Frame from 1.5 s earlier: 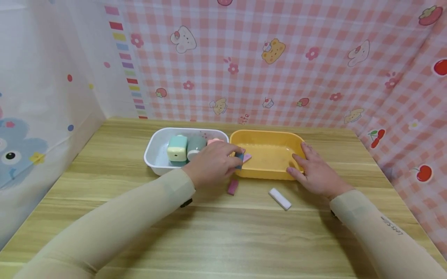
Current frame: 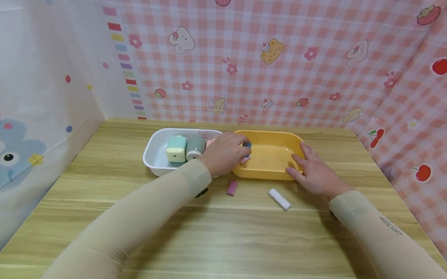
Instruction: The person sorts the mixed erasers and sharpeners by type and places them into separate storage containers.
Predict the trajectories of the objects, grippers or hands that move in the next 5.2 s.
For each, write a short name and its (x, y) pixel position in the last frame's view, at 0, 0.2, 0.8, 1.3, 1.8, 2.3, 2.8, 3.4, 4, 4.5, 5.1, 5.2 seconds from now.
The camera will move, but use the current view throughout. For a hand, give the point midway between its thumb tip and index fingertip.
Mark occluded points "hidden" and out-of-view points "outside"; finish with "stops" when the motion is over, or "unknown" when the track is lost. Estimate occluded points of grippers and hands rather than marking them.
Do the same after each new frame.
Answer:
dark blue eraser: (247, 148) (248, 148) (250, 147) (251, 148) (250, 163) stops
left hand: (246, 153) (247, 153) (248, 154) (249, 155) (249, 154) (250, 155) (247, 163) (234, 184) (233, 191) (231, 193) stops

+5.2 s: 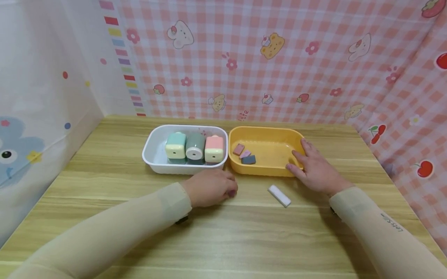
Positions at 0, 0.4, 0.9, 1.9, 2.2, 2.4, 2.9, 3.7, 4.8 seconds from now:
magenta eraser: (232, 192) (231, 195) (231, 195) (244, 174) (246, 166) (247, 161) (248, 152) (248, 144) (253, 146)
left hand: (231, 193) (230, 195) (231, 195) (243, 180) (244, 174) (244, 170) (247, 160) (248, 154) (251, 152)

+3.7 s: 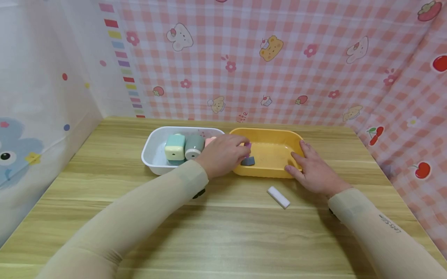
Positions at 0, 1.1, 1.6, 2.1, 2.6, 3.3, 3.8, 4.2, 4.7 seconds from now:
magenta eraser: (247, 146) (252, 147) (256, 153) (260, 159) stops
left hand: (247, 155) (250, 153) (249, 154) (254, 157) (271, 182) (278, 207) stops

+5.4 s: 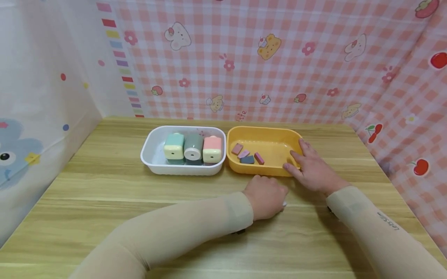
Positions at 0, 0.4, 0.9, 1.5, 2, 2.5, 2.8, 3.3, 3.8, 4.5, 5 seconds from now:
long white eraser: (284, 203) (280, 202) (280, 201) (280, 201) (278, 193) (276, 184) (272, 178) (269, 169) (266, 162) (263, 154) (263, 151)
left hand: (279, 199) (275, 200) (272, 200) (274, 201) (274, 197) (273, 188) (271, 183) (268, 173) (266, 168) (263, 160) (263, 157)

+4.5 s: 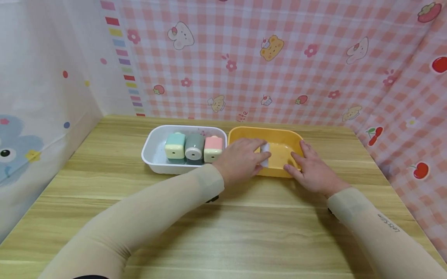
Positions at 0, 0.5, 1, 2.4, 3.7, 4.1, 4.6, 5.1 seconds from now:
long white eraser: (265, 155) (264, 152) (263, 147) (262, 144) (265, 143) (266, 141) (266, 141) (262, 148)
left hand: (264, 161) (264, 158) (265, 153) (261, 150) (263, 150) stops

